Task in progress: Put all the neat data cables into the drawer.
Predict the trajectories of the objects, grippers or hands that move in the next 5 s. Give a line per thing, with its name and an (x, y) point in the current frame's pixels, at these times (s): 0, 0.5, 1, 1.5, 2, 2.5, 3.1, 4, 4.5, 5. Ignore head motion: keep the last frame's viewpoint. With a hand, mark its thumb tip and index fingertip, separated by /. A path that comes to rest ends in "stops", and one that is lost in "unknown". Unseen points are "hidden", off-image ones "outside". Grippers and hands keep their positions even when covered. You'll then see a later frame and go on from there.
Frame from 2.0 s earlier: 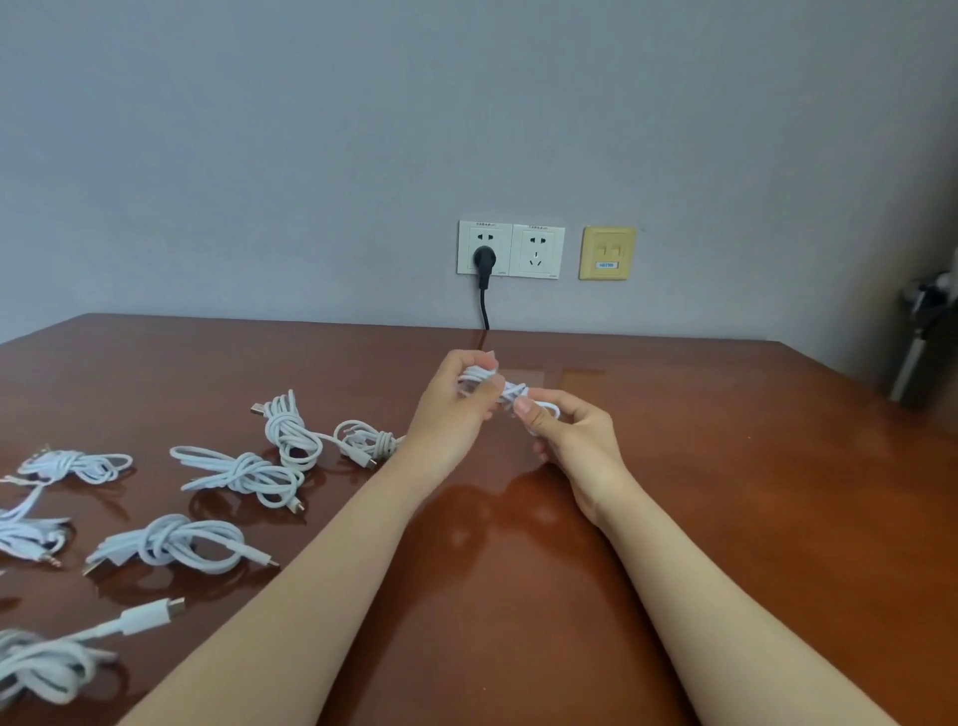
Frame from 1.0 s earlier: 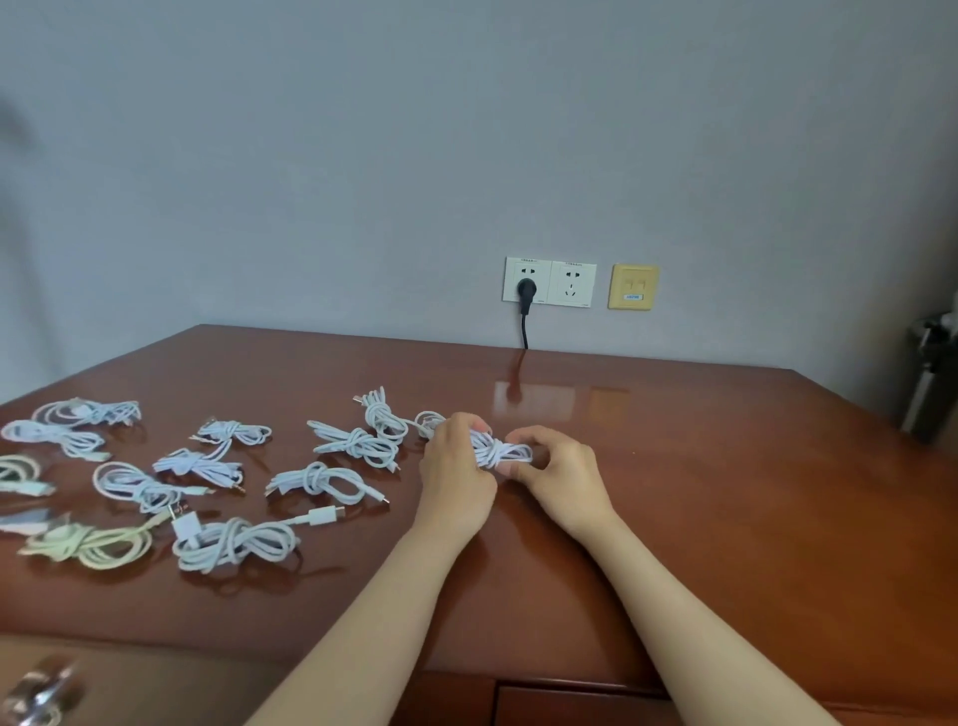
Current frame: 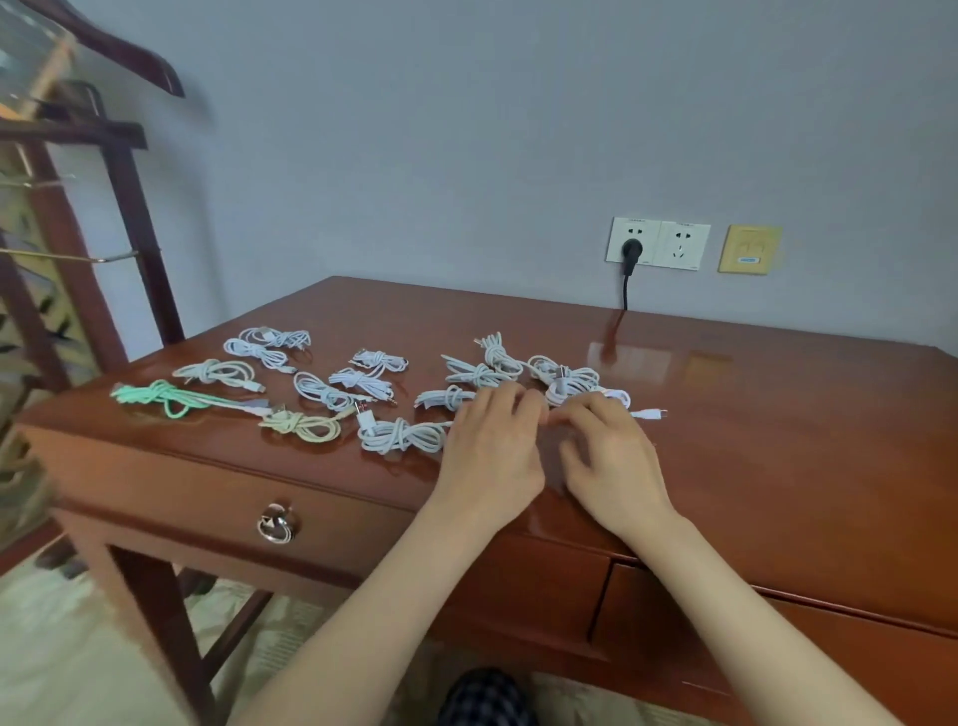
green bundled cable: (165, 395) (165, 395) (165, 395) (165, 395) (165, 395) (165, 395) (165, 395) (163, 420) (88, 491) (119, 517)
beige bundled cable: (301, 425) (301, 425) (301, 425) (301, 425) (301, 425) (301, 425) (301, 425) (274, 435) (205, 525) (240, 542)
wooden drawer with ring pull: (277, 516) (277, 516) (265, 525) (260, 524) (257, 526) (202, 592) outside outside stops
left hand: (517, 443)/(534, 434) (293, 472)/(308, 456) (283, 519)/(248, 514) (292, 517)/(258, 513) (288, 516)/(255, 516) (205, 497)/(202, 494) (171, 534)/(186, 555) (111, 410)/(151, 402) (26, 489)/(92, 484) (74, 514)/(121, 506)
right hand: (577, 438)/(548, 422) (393, 478)/(376, 476) (337, 515)/(312, 499) (330, 513)/(303, 488) (321, 508)/(292, 480) (295, 542)/(322, 549) (212, 617)/(218, 632) (261, 439)/(253, 411) (169, 537)/(156, 503) (201, 564)/(195, 532)

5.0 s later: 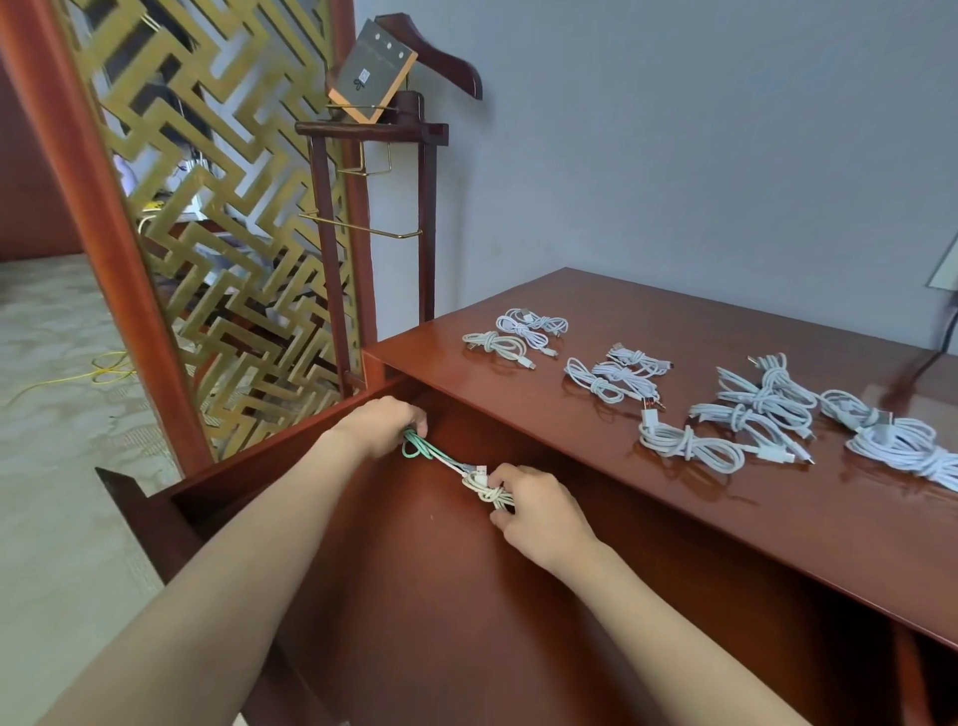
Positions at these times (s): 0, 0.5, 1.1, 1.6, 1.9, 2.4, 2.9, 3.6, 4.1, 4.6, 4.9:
green bundled cable: (418, 443) (436, 429) stops
beige bundled cable: (491, 493) (510, 483) stops
off-white bundled cable: (497, 346) (497, 346) (505, 349) (492, 363) (464, 378) (401, 462) (424, 446) stops
small white bundled cable: (594, 382) (576, 381) (556, 380) (518, 389) (480, 409) (457, 502) (493, 501) stops
small white bundled cable: (522, 332) (522, 332) (522, 332) (522, 332) (522, 332) (522, 332) (522, 332) (534, 338) (533, 345) (500, 356) (451, 360)
white bundled cable with audio plug: (626, 380) (626, 380) (626, 380) (626, 380) (626, 380) (626, 380) (626, 380) (604, 366) (603, 370) (570, 347) (517, 358)
left hand: (394, 432)/(419, 435) (464, 363)/(493, 352) (475, 358)/(492, 336) (481, 377)/(492, 363) (441, 393)/(460, 379) (367, 464)/(394, 459) (390, 390)/(434, 410) (511, 336)/(536, 316) (516, 329)/(531, 324) (484, 343)/(495, 343) (435, 354)/(449, 351)
right hand: (492, 504)/(485, 475) (550, 388)/(540, 368) (574, 407)/(569, 380) (543, 391)/(532, 378) (507, 413)/(496, 397) (488, 504)/(476, 494) (491, 455)/(481, 458) (617, 364)/(608, 354) (630, 368)/(615, 365) (594, 349)/(572, 333) (535, 364)/(516, 341)

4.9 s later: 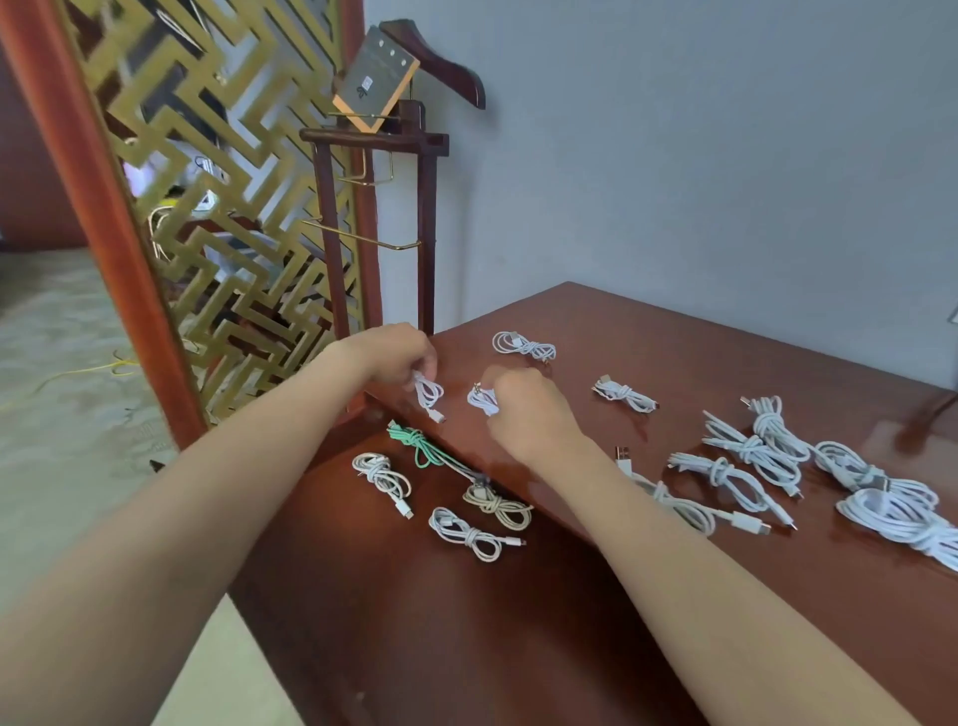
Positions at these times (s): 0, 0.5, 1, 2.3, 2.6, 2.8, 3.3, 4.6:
small white bundled cable: (427, 391) (352, 491) (346, 536) hidden hidden hidden (331, 542) (331, 542)
white bundled cable with audio plug: (485, 400) (425, 510) (432, 572) (444, 588) stops
thin white bundled cable: (524, 346) (524, 346) (524, 346) (535, 352) (537, 350) (535, 366) (482, 379) (300, 549)
compact white bundled cable: (624, 395) (624, 395) (624, 395) (599, 388) (603, 390) (600, 391) (535, 378) (408, 626)
left hand: (409, 385)/(425, 381) (339, 468)/(365, 465) (327, 512)/(353, 513) (518, 364)/(532, 332) (521, 347)/(530, 341) (509, 357)/(533, 333) (469, 373)/(484, 371) (313, 545)/(352, 528)
right hand: (503, 408)/(486, 380) (436, 517)/(424, 500) (434, 579)/(420, 563) (596, 398)/(603, 374) (623, 398)/(611, 384) (623, 397)/(612, 384) (546, 390)/(539, 366) (418, 612)/(415, 576)

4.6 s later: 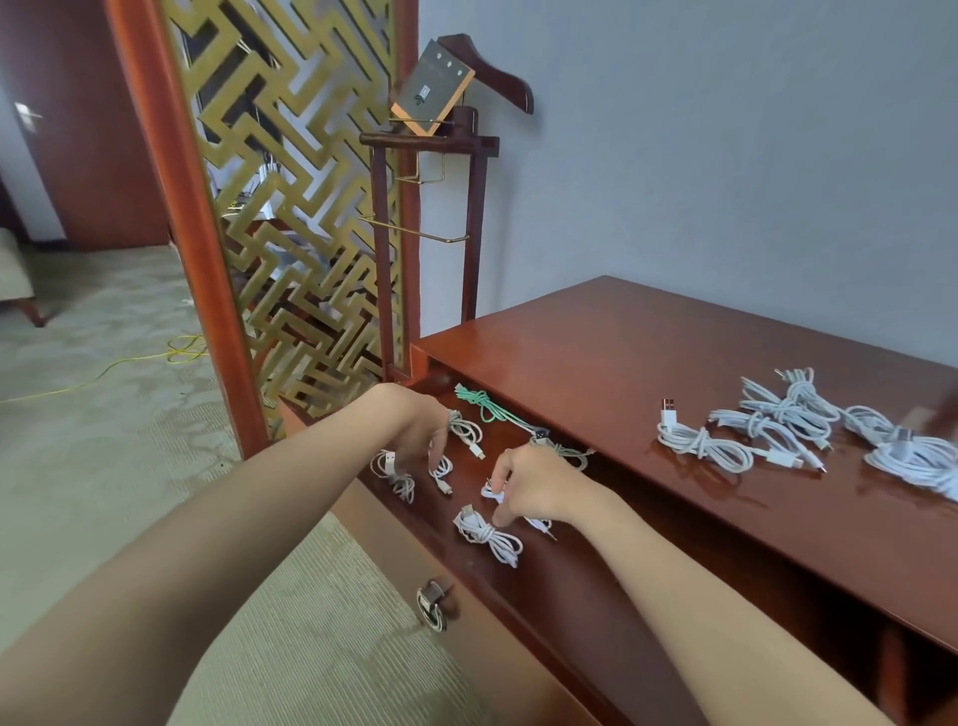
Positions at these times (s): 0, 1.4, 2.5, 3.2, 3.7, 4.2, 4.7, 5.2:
thin white bundled cable: (394, 473) (360, 491) stops
compact white bundled cable: (488, 534) (478, 577) stops
grey-white bundled cable with large plugs: (704, 445) (714, 447) (658, 465) (615, 528) (619, 533) stops
white knotted cable: (760, 428) (739, 427) (756, 461) (712, 578) (721, 608) (748, 625) stops
white bundled cable: (784, 410) (784, 410) (784, 410) (784, 410) (784, 410) (784, 410) (784, 410) (799, 427)
left hand: (402, 474)/(429, 466) (706, 447)/(719, 421) (670, 484)/(660, 460) (617, 534)/(628, 508) (618, 551)/(638, 516) (726, 448)/(749, 453) (784, 448)/(828, 400) (773, 410)/(787, 392)
right hand: (495, 525)/(492, 497) (754, 430)/(750, 420) (753, 466)/(771, 453) (732, 593)/(731, 568) (729, 619)/(739, 580) (822, 496)/(814, 480) (926, 506)/outside outside

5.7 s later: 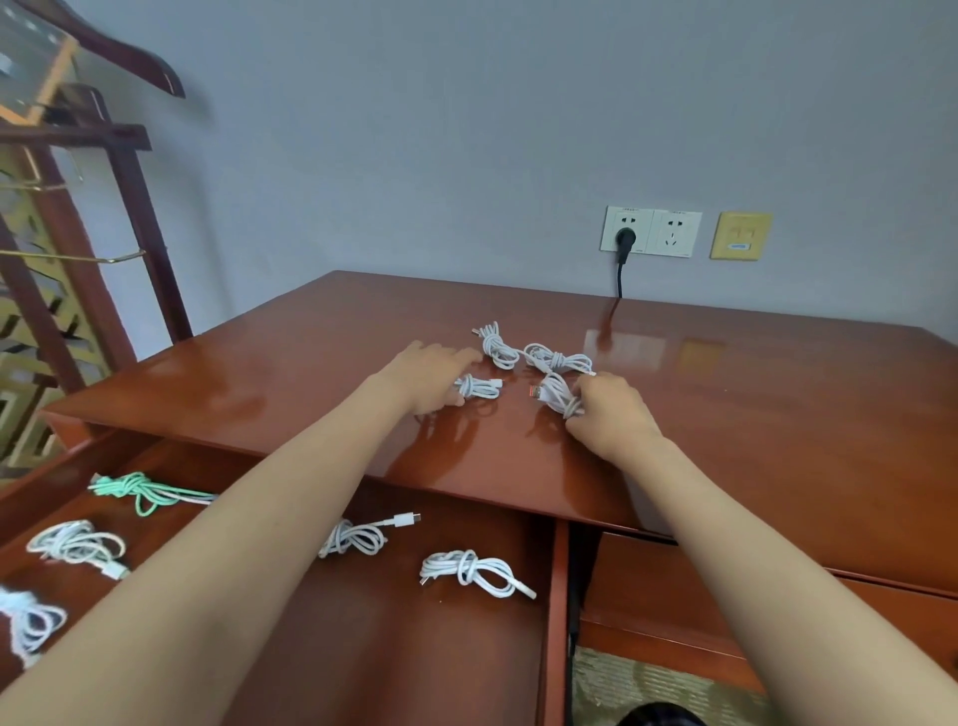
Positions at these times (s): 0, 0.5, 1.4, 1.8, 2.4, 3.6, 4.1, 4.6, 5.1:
thick white coiled data cable: (566, 398) (504, 440) (427, 661) stops
white bundled cable: (473, 388) (397, 433) (296, 614) (299, 605) stops
white bundled cable: (497, 346) (497, 346) (497, 346) (497, 346) (497, 346) (486, 366) (410, 420) (307, 561) (273, 699)
grey-white bundled cable: (557, 361) (557, 361) (557, 361) (557, 361) (557, 361) (557, 367) (499, 403) (402, 534) outside
left hand: (463, 390)/(471, 358) (391, 445)/(410, 419) (267, 654)/(317, 597) (372, 533)/(404, 490) (473, 368)/(496, 334) (487, 371)/(472, 367) (425, 438)/(401, 414) (326, 579)/(333, 545) (297, 724)/(311, 675)
right hand: (580, 410)/(578, 400) (523, 445)/(507, 444) (445, 666)/(431, 637) (459, 557)/(443, 533) (556, 395)/(549, 372) (574, 380)/(580, 377) (511, 416)/(520, 411) (413, 567)/(432, 555) outside

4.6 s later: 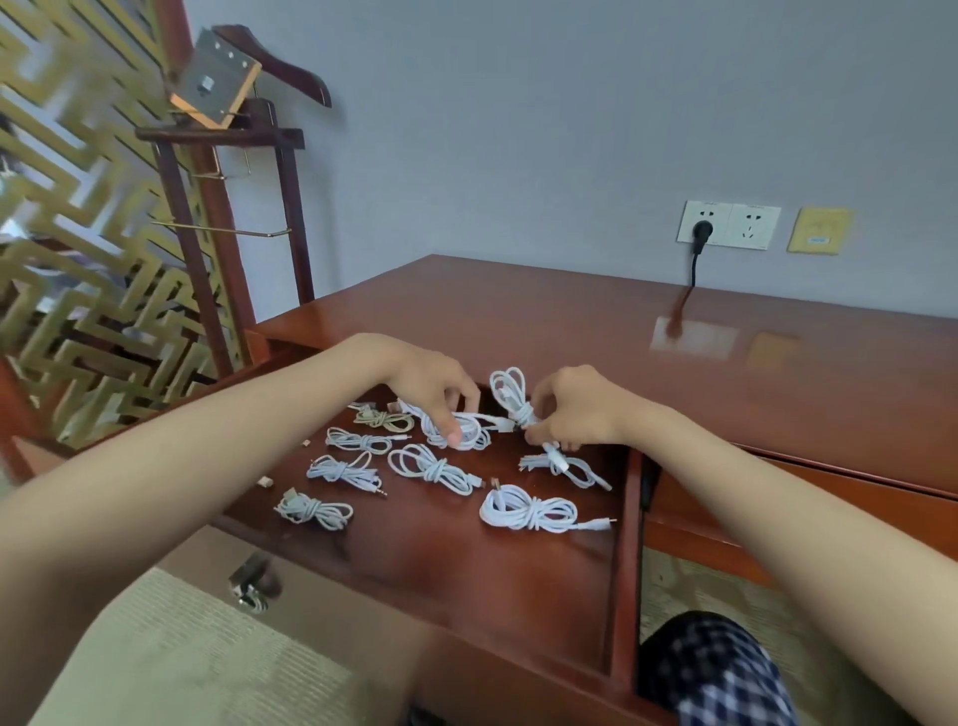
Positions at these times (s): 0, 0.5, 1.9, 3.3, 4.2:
white bundled cable: (449, 428) (424, 518) (388, 534) hidden hidden
grey-white bundled cable: (522, 409) (517, 565) (503, 603) hidden hidden
wooden drawer with ring pull: (262, 576) (262, 576) (262, 576) (380, 450) (442, 418)
left hand: (464, 439)/(464, 425) (445, 526)/(449, 505) (401, 512)/(416, 490) (438, 442)/(472, 396) (447, 380)/(472, 367)
right hand: (526, 437)/(541, 430) (545, 589)/(543, 567) (379, 592)/(422, 593) (492, 460)/(505, 395) (530, 401)/(533, 384)

